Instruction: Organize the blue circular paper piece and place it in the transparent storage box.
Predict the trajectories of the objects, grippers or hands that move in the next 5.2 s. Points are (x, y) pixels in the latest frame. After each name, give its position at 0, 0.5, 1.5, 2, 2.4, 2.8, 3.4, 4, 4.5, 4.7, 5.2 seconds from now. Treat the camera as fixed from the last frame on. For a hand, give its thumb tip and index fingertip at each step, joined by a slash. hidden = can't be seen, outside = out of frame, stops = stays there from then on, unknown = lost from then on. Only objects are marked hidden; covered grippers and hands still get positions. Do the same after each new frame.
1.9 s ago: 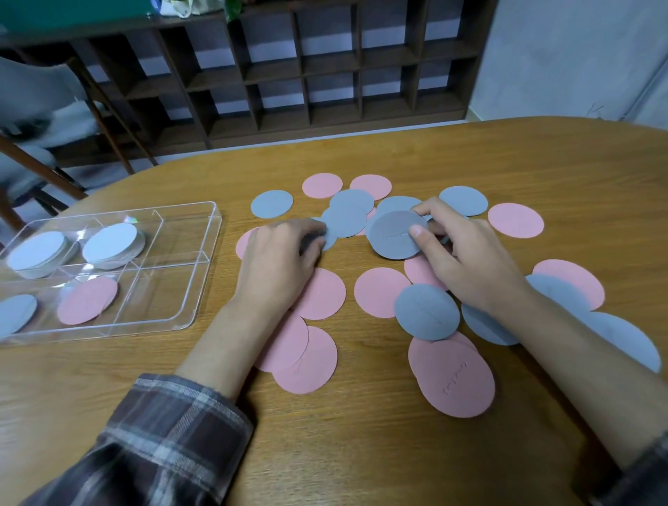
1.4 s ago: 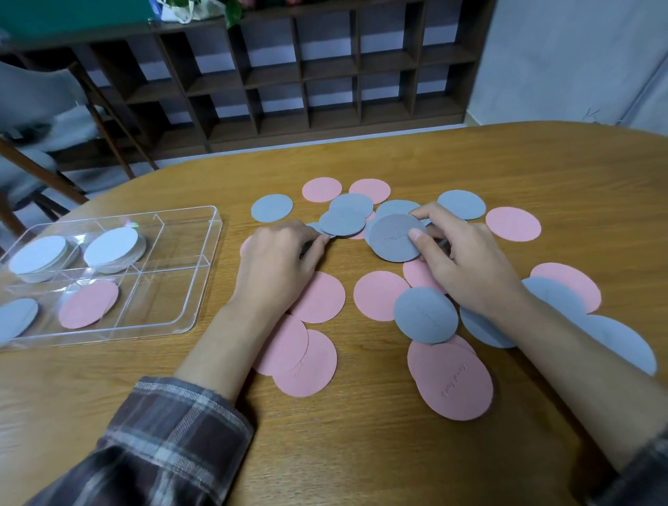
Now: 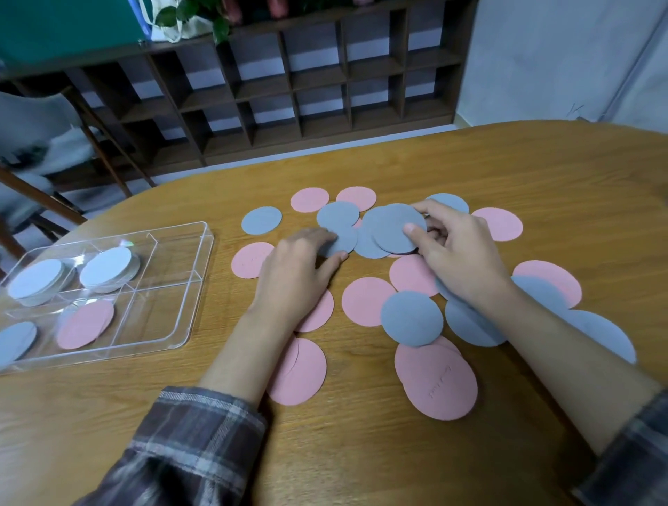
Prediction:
stack of blue paper circles: (399, 228) (394, 232) (377, 247) (404, 224) (398, 227) (388, 237) (385, 243) (389, 239) (386, 246) (375, 251) (390, 240)
blue paper circle: (337, 240) (342, 239) (377, 244) hidden hidden hidden hidden hidden hidden hidden hidden
blue paper circle: (371, 241) (371, 241) (359, 249) (353, 253) (342, 241) (360, 249) (385, 243) hidden hidden hidden hidden
blue paper circle: (411, 318) (411, 318) (411, 318) (411, 318) (411, 318) (411, 318) (411, 318) (398, 308) (371, 254) (371, 255) hidden
left hand: (343, 252)/(333, 234) (332, 243)/(332, 245) (347, 240)/(346, 239) (361, 265)/(336, 258) (348, 248)/(333, 253) (336, 232)/(336, 238) (377, 257)/(354, 259) (388, 297)/(383, 286) (353, 244)/(344, 247) (355, 244)/(343, 236) (350, 249)/(338, 222)
right hand: (411, 224)/(404, 217) (411, 226)/(394, 210) (393, 245)/(382, 237) (421, 221)/(409, 212) (414, 224)/(403, 200) (410, 231)/(383, 213) (401, 239)/(386, 223) (407, 235)/(389, 221) (408, 231)/(381, 222) (396, 236)/(373, 226) (402, 235)/(392, 225)

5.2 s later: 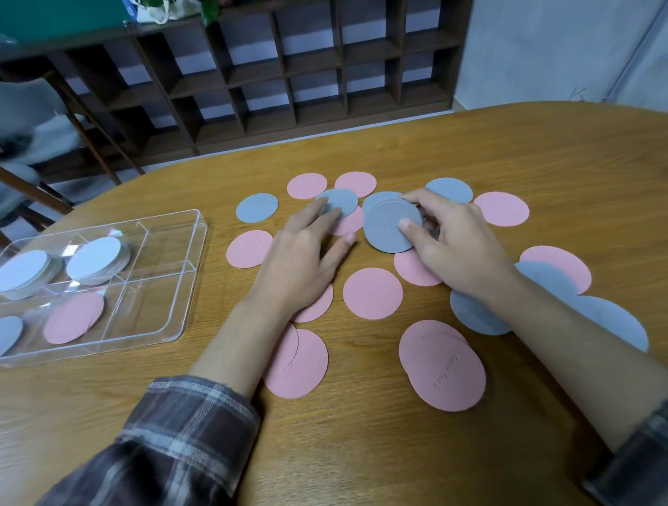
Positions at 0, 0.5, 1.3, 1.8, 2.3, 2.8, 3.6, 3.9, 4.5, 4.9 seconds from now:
stack of blue paper circles: (392, 225) (393, 225) (374, 231) (378, 235) (379, 235) (380, 234) (370, 233) (377, 233) (488, 194) (475, 202)
blue paper circle: (337, 202) (334, 232) (371, 235) hidden hidden hidden hidden hidden hidden hidden
blue paper circle: (257, 208) (257, 208) (257, 208) (255, 205) (296, 227) (309, 216) (367, 235) (376, 236) hidden hidden
blue paper circle: hidden hidden hidden hidden hidden hidden hidden hidden (392, 206) (393, 223)
left hand: (351, 236)/(337, 208) (347, 241)/(329, 224) (350, 237)/(346, 222) (302, 227)/(277, 202) (303, 237)/(297, 214) (294, 205)/(291, 212) (351, 232)/(351, 215) (363, 233)/(360, 219) (405, 232)/(397, 207) (412, 231)/(391, 214)
right hand: (405, 221)/(394, 209) (406, 218)/(395, 207) (395, 220)/(375, 202) (391, 231)/(376, 209) (392, 231)/(378, 209) (393, 230)/(379, 202) (390, 222)/(371, 194) (391, 229)/(382, 216) (505, 193)/(492, 178) (490, 199)/(478, 186)

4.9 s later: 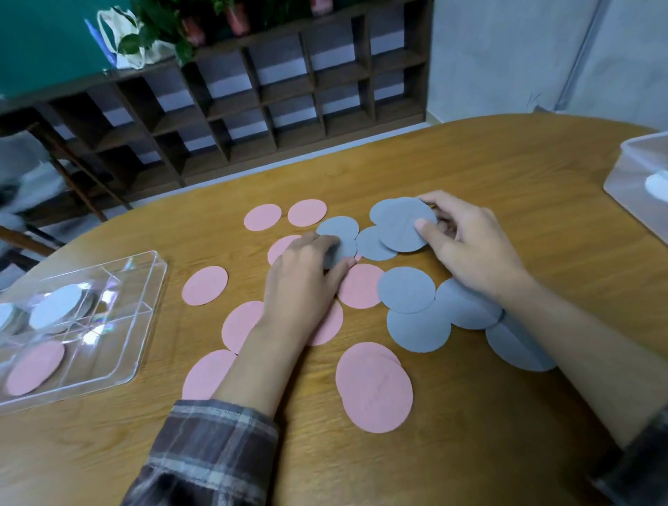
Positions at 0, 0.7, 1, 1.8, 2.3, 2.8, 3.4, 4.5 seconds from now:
stack of blue paper circles: (406, 224) (401, 231) (383, 239) (407, 231) (405, 233) (407, 230) (383, 243) (414, 227)
blue paper circle: (336, 249) (381, 244) (381, 242) hidden hidden hidden hidden hidden
blue paper circle: (338, 228) (338, 228) (338, 228) (342, 231) (340, 236) (374, 239) (387, 244) hidden
blue paper circle: (376, 243) (376, 243) (376, 243) (376, 243) (376, 243) hidden hidden (359, 246)
left hand: (353, 256)/(336, 241) (355, 237)/(355, 237) (362, 238)/(355, 221) (359, 251)/(340, 219) (332, 239)/(332, 246) (352, 236)/(354, 241) (366, 242)/(361, 231) (376, 257)/(340, 255)
right hand: (419, 221)/(408, 209) (414, 226)/(389, 194) (413, 223)/(381, 202) (414, 232)/(407, 222) (413, 234)/(402, 217) (415, 228)/(399, 196) (404, 231)/(385, 202) (424, 223)/(413, 202)

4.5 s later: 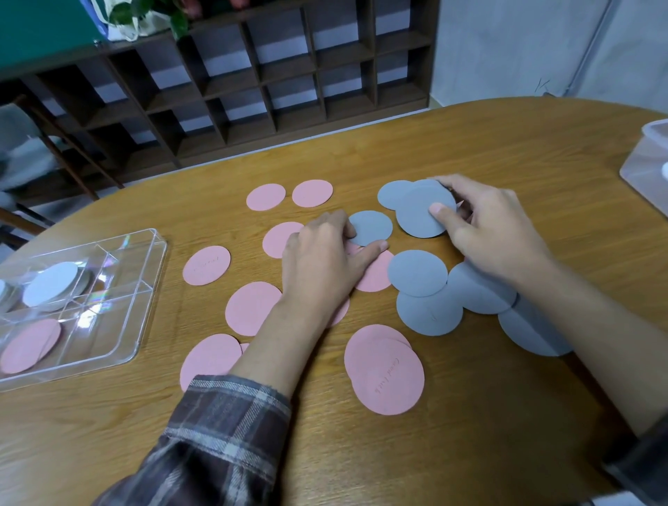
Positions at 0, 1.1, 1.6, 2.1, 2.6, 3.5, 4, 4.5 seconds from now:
stack of blue paper circles: (426, 209) (426, 205) (405, 222) (419, 213) (424, 211) (401, 227) (443, 199) (454, 190)
blue paper circle: (368, 227) (387, 218) (405, 224) hidden hidden hidden hidden hidden
blue paper circle: (417, 272) (417, 272) (417, 272) (418, 272) (413, 267) (400, 230) hidden hidden
left hand: (386, 238)/(349, 236) (357, 201)/(359, 210) (377, 224)/(371, 234) (430, 276)/(407, 252) (407, 257)/(398, 244) (380, 222)/(376, 218) (393, 223)/(391, 206) (415, 218)/(395, 191)
right hand: (437, 204)/(426, 182) (436, 200)/(426, 161) (413, 215)/(401, 180) (428, 210)/(423, 204) (432, 206)/(419, 183) (409, 219)/(403, 180) (451, 197)/(442, 184) (466, 187)/(459, 170)

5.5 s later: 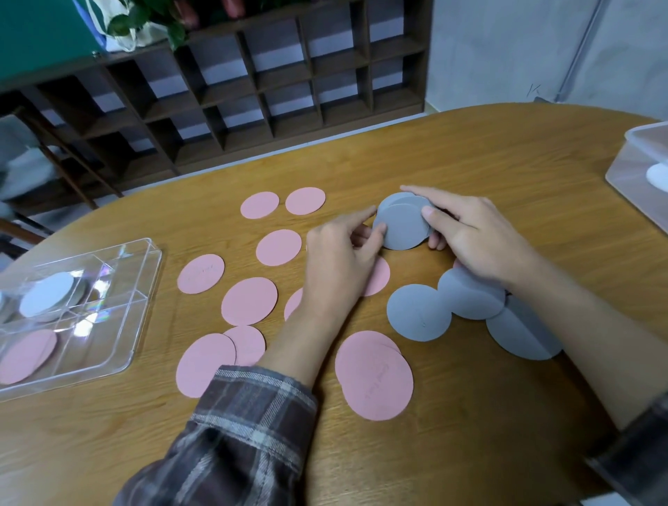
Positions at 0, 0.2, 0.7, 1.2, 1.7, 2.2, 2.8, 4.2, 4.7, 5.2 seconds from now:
stack of blue paper circles: (403, 219) (401, 220) (410, 221) (407, 221) (402, 220) (392, 230) (400, 233) (475, 231) (453, 239) (460, 236)
blue paper circle: (419, 312) (419, 312) (419, 312) (413, 307) (395, 262) (393, 237) (399, 238) hidden hidden hidden
blue paper circle: (471, 293) (471, 293) (471, 293) (471, 293) (471, 293) (471, 293) (471, 293) (442, 250) (451, 244) hidden
left hand: (382, 221)/(375, 201) (380, 220)/(373, 203) (390, 241)/(387, 232) (424, 305)/(415, 280) (383, 247)/(377, 246) (371, 235)/(361, 243) (377, 235)/(373, 219) (430, 254)/(426, 246) (438, 247)/(427, 211) (447, 246)/(426, 209)
right hand: (427, 206)/(401, 183) (420, 207)/(405, 177) (417, 224)/(414, 211) (413, 224)/(412, 211) (411, 224)/(397, 196) (416, 213)/(388, 191) (411, 237)/(402, 221) (488, 235)/(473, 198) (490, 231)/(464, 195) (476, 239)/(462, 214)

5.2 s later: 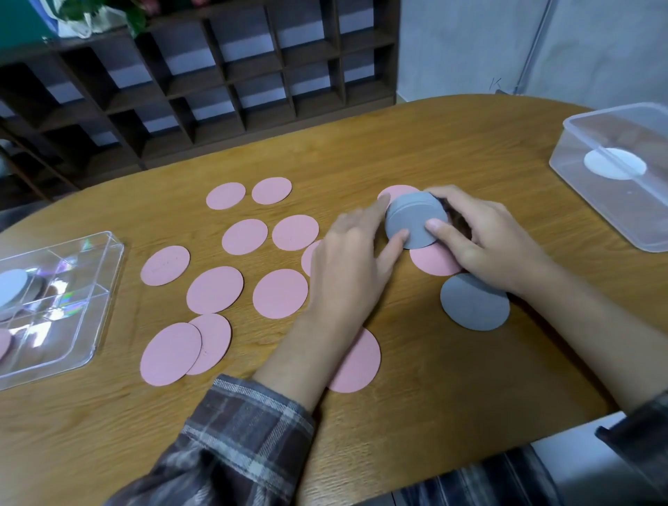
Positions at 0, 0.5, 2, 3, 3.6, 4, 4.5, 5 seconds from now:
stack of blue paper circles: (415, 219) (426, 212) (413, 223) (410, 222) (404, 229) (250, 284) outside outside
blue paper circle: (474, 302) (474, 301) (413, 231) hidden hidden hidden hidden hidden
left hand: (403, 229)/(384, 194) (470, 333)/(467, 275) (393, 232)/(381, 198) (403, 235)/(365, 183) (384, 232)/(378, 211) (225, 296)/(218, 276) outside outside
right hand: (431, 222)/(418, 198) (439, 215)/(431, 195) (443, 211)/(419, 182) (423, 227)/(408, 201) (415, 241)/(411, 215) (275, 295)/(261, 264) outside outside

